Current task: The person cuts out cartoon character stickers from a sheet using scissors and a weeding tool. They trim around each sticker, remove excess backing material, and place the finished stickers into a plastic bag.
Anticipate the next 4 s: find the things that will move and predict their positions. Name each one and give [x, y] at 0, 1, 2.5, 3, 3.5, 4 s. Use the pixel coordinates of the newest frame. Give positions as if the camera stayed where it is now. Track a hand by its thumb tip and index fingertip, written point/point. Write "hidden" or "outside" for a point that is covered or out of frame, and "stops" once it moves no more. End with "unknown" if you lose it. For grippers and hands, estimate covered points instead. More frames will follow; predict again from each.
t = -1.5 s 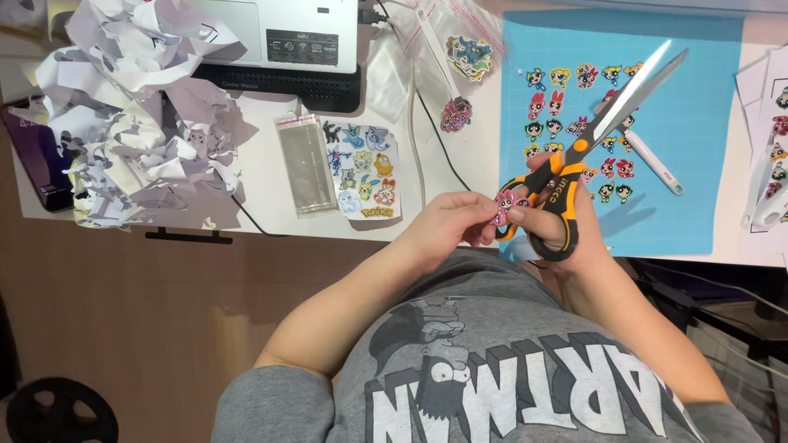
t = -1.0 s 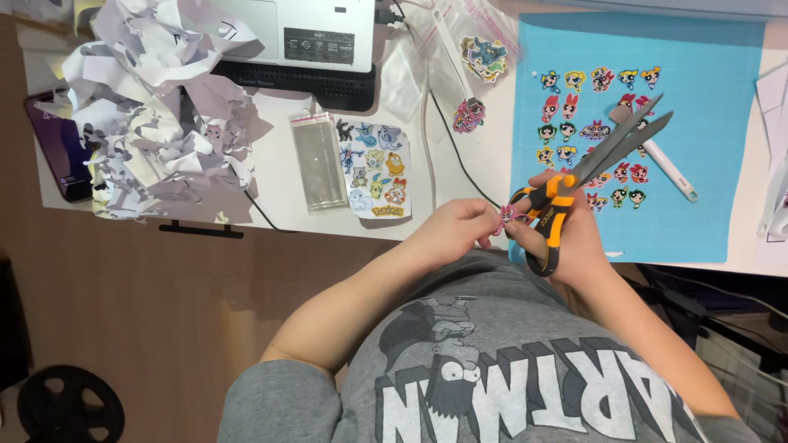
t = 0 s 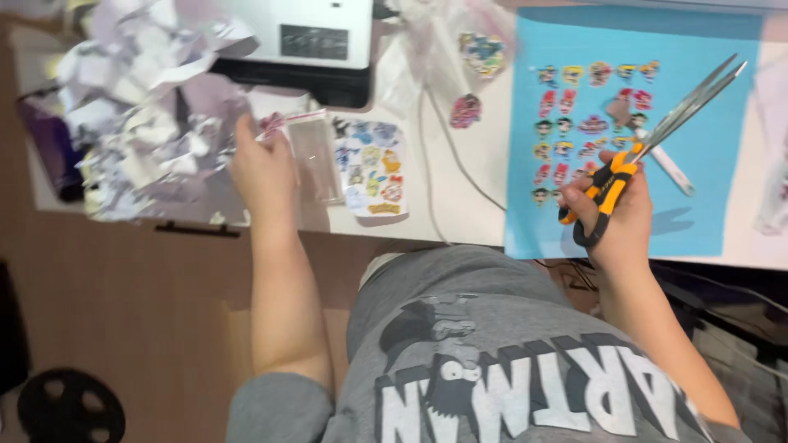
orange and black scissors: [632, 154] [564, 154] [316, 133] [318, 142] stops
white-handled craft spatula: [661, 158] [661, 158] [654, 136] [730, 133] [724, 113] [731, 115]
left hand: [274, 135]/[248, 116] [563, 196]/[555, 185] [317, 145]/[315, 125] [603, 151]/[615, 133] [613, 138]/[624, 110] [612, 136]/[622, 111]
right hand: [570, 189]/[600, 158] [552, 220]/[573, 177] [663, 162]/[665, 138] [732, 144]/[722, 125] [742, 120]/[713, 106] [745, 122]/[721, 110]

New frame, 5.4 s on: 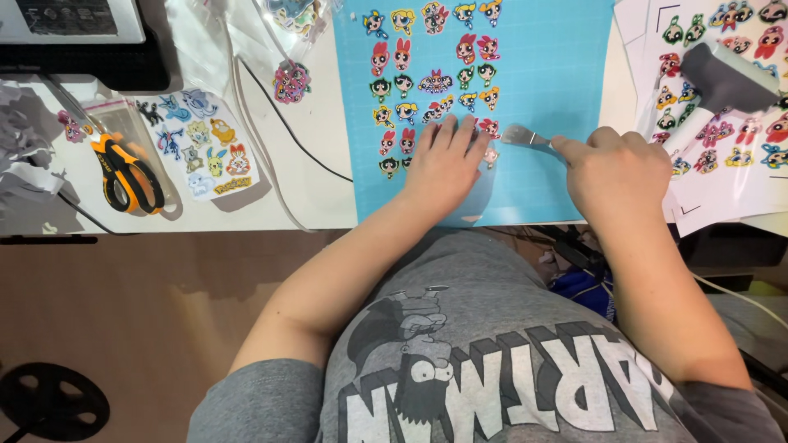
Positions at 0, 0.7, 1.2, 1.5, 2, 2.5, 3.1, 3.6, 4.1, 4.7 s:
white-handled craft spatula: [560, 150] [533, 172] [511, 173] [513, 173] [541, 162] [535, 165] stops
red-bowed cartoon girl sticker: [489, 128] [489, 128] [489, 128] [497, 132] [511, 141] [564, 264] [498, 281] [308, 294] [249, 225] [129, 156]
left hand: [472, 166]/[484, 133] [474, 170]/[482, 124] [471, 172]/[483, 125] [494, 159]/[487, 129] [506, 142]/[500, 127] [555, 240]/[569, 224] [502, 271]/[518, 231] [345, 294]/[342, 170] [211, 226]/[213, 214] [136, 157]/[145, 135]
right hand: [585, 151]/[560, 136] [544, 186]/[538, 172] [511, 188]/[515, 168] [512, 187]/[516, 164] [542, 176]/[544, 157] [550, 192]/[541, 201] [522, 273]/[515, 279] [381, 286]/[386, 287] [300, 237]/[304, 235] [310, 149]/[310, 145]

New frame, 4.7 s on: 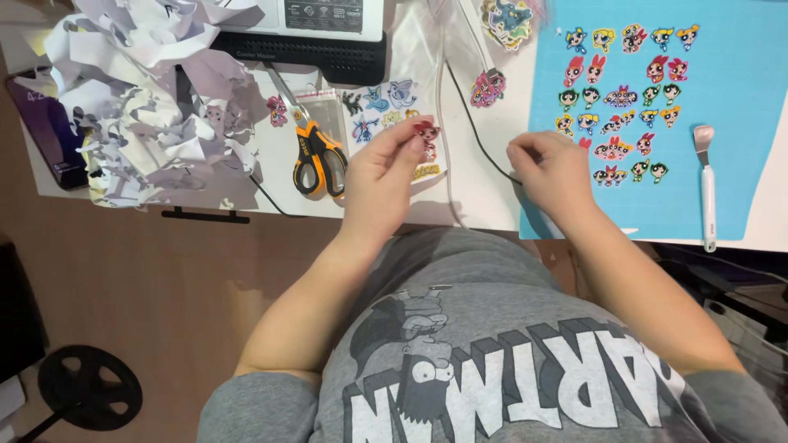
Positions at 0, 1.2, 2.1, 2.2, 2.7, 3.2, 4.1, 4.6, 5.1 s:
orange and black scissors: [305, 127] [311, 132] [552, 140] [583, 158] [716, 226] outside [704, 228] [686, 224] [687, 225]
red-bowed cartoon girl sticker: [426, 138] [351, 144] [585, 149] [598, 142] [708, 182] [701, 210] [705, 155] [709, 167] [710, 170]
left hand: [419, 140]/[428, 122] [342, 152]/[339, 153] [570, 158]/[572, 147] [581, 157]/[583, 143] [714, 189]/[714, 183] [704, 216]/[701, 211] [710, 171]/[686, 184] [713, 184]/[682, 207] [716, 186]/[687, 205]
right hand: [511, 150]/[512, 148] [424, 180]/[422, 175] [526, 199]/[555, 154] [550, 206]/[579, 150] [725, 321]/[639, 213] [721, 230]/[755, 147] [707, 321]/[632, 197] [687, 316]/[614, 252] [691, 315]/[626, 264]

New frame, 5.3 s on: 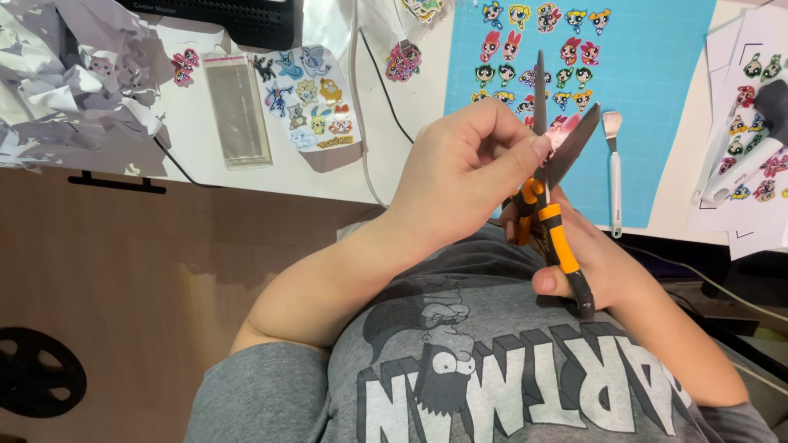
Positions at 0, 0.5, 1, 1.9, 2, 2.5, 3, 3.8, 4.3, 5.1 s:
orange and black scissors: [543, 191] [549, 188] [549, 191] [560, 187] [563, 186] [765, 171] [687, 147] [623, 128] [630, 132] [618, 154]
red-bowed cartoon girl sticker: [560, 133] [563, 135] [562, 137] [577, 136] [576, 136] [575, 143] [561, 173] [369, 22] [373, 19] [379, 18]
left hand: [543, 142]/[522, 164] [545, 144]/[532, 158] [547, 144]/[534, 161] [556, 154]/[545, 168] [556, 155]/[546, 169] [553, 163]/[542, 172] [549, 190]/[536, 196] [367, 33]/[362, 40] [361, 27]/[351, 28] [377, 30]/[368, 20]
right hand: [544, 279]/[512, 241] [547, 280]/[519, 244] [548, 279]/[520, 244] [560, 284]/[520, 203] [562, 284]/[518, 214] [648, 188]/[726, 137] [565, 185]/[624, 143] [556, 165]/[589, 133] [563, 164]/[597, 134] [567, 178]/[600, 149]

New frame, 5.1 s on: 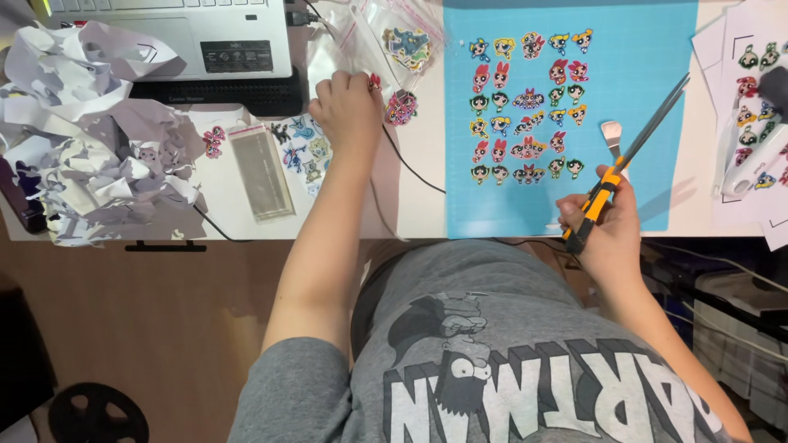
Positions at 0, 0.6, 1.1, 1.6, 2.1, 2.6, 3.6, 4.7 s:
orange and black scissors: [613, 176] [602, 174] [596, 180] [583, 175] [589, 178] [663, 165] [741, 133] [498, 170]
red-bowed cartoon girl sticker: [374, 84] [392, 106] [383, 86] [374, 67] [366, 50] [364, 57] stops
left hand: [374, 93]/[365, 86] [395, 113]/[390, 113] [402, 72]/[393, 63] [375, 79]/[371, 85] [364, 62]/[355, 48] [378, 97]/[374, 67] [471, 201]/[486, 189] [494, 167]/[501, 166]
right hand: [567, 204]/[596, 172] [558, 203]/[584, 171] [558, 208]/[582, 177] [546, 206]/[569, 173] [551, 210]/[577, 177] [615, 186]/[650, 155] [709, 163]/[733, 143] [550, 229]/[555, 212]

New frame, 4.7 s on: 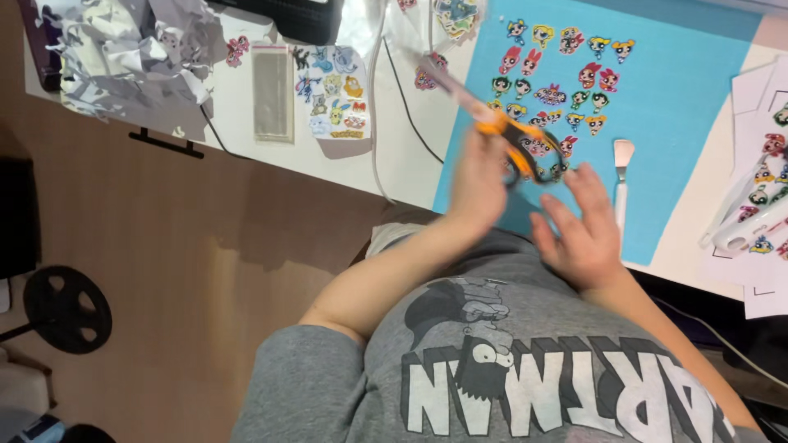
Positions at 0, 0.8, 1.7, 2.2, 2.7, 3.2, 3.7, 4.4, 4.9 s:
orange and black scissors: [495, 122] [290, 90] stops
white-handled craft spatula: [622, 197] [624, 196] [616, 250] [612, 251] [620, 248] [610, 243] [603, 232] [596, 221] [601, 225]
green cartoon girl sticker: [578, 177] [578, 177] [578, 177] [578, 177] [578, 177] [578, 177] [579, 181] [553, 153] [398, 23]
left hand: [498, 132]/[505, 137] [304, 107]/[283, 86] [555, 191]/[575, 172] [553, 195]/[577, 168] [551, 198]/[576, 166] [551, 199]/[577, 166] [555, 197]/[581, 172] [555, 166]/[553, 146] [395, 23]/[398, 13]
right hand: [534, 213]/[543, 195] [614, 190]/[633, 175] [600, 237]/[591, 214] [597, 234]/[589, 212] [599, 234]/[597, 222] [590, 219]/[592, 209] [591, 215]/[587, 190] [588, 209]/[579, 194] [588, 217]/[581, 196]

